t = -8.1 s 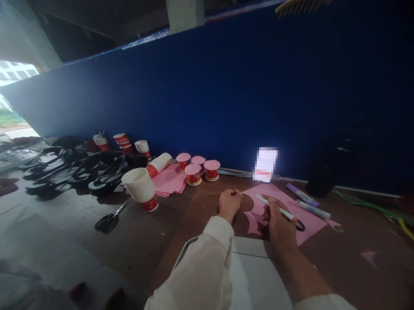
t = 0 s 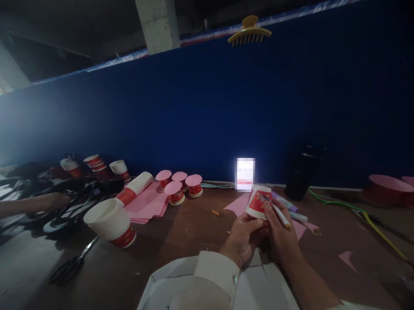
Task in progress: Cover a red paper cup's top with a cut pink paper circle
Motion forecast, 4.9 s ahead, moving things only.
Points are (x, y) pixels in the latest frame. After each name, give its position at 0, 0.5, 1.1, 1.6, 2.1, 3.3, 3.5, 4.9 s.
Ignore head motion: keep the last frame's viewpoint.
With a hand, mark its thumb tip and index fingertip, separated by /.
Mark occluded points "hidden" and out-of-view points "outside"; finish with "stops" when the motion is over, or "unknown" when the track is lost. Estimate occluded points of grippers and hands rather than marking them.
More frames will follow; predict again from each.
white marker with orange end: (279, 214) (279, 215) (272, 228) (271, 227) (276, 225) (268, 235) (268, 235) (269, 231)
short red paper cup: (259, 202) (253, 200) (245, 198) stops
left hand: (266, 220)/(262, 213) (244, 209)/(247, 210) (244, 206)/(244, 207) (249, 206)/(249, 210) (249, 207)/(247, 209) (243, 207)/(242, 209) (243, 207)/(243, 209) (247, 208)/(246, 212)
right hand: (266, 204)/(269, 199) (267, 204)/(269, 197) (259, 216)/(255, 207) (254, 216)/(254, 211) (264, 212)/(261, 202) (256, 221)/(252, 208) (253, 222)/(251, 213) (252, 219)/(251, 214)

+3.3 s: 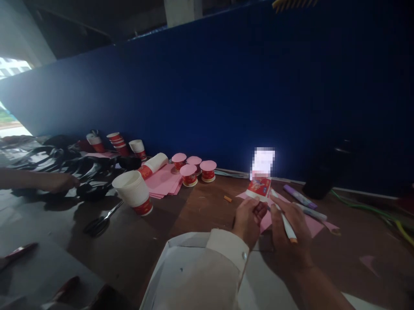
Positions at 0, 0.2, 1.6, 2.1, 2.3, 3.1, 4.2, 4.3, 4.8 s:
white marker with orange end: (287, 225) (285, 224) (287, 221) (292, 221) (299, 206) (309, 211) (297, 217) (290, 218) (287, 222)
short red paper cup: (259, 188) (259, 188) (261, 188) (261, 188) (280, 191) (264, 189) stops
left hand: (259, 196)/(257, 198) (259, 196)/(259, 198) (264, 198)/(262, 201) (270, 198)/(269, 204) (282, 209)/(285, 218) (261, 198)/(260, 199) (259, 198)/(259, 199) (259, 198)/(259, 199) (263, 197)/(263, 204)
right hand: (274, 210)/(272, 197) (270, 210)/(269, 202) (269, 208)/(268, 203) (280, 206)/(277, 196) (283, 197)/(293, 190) (296, 197)/(302, 192) (287, 203)/(288, 188) (278, 205)/(278, 191) (269, 209)/(265, 201)

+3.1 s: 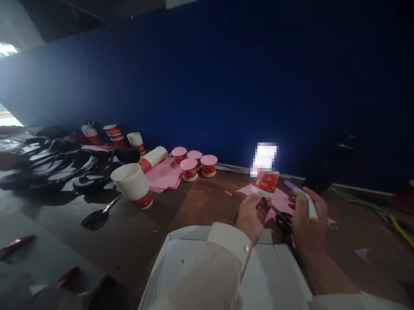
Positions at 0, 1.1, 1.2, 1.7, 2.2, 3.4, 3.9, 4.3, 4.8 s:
white marker with orange end: (310, 206) (298, 211) (292, 212) (288, 216) (289, 218) (286, 218) (287, 215) stops
left hand: (262, 192)/(261, 194) (259, 193)/(260, 194) (259, 193)/(260, 194) (264, 192)/(264, 199) (269, 196)/(264, 198) (263, 189)/(261, 196) (271, 196)/(265, 197) (270, 198)/(266, 200) (274, 199)/(272, 202)
right hand: (297, 192)/(303, 187) (288, 198)/(290, 183) (279, 200)/(280, 186) (271, 203)/(267, 196) (272, 203)/(267, 196) (269, 204)/(264, 196) (269, 203)/(268, 197) (270, 202)/(271, 197) (271, 203)/(272, 196)

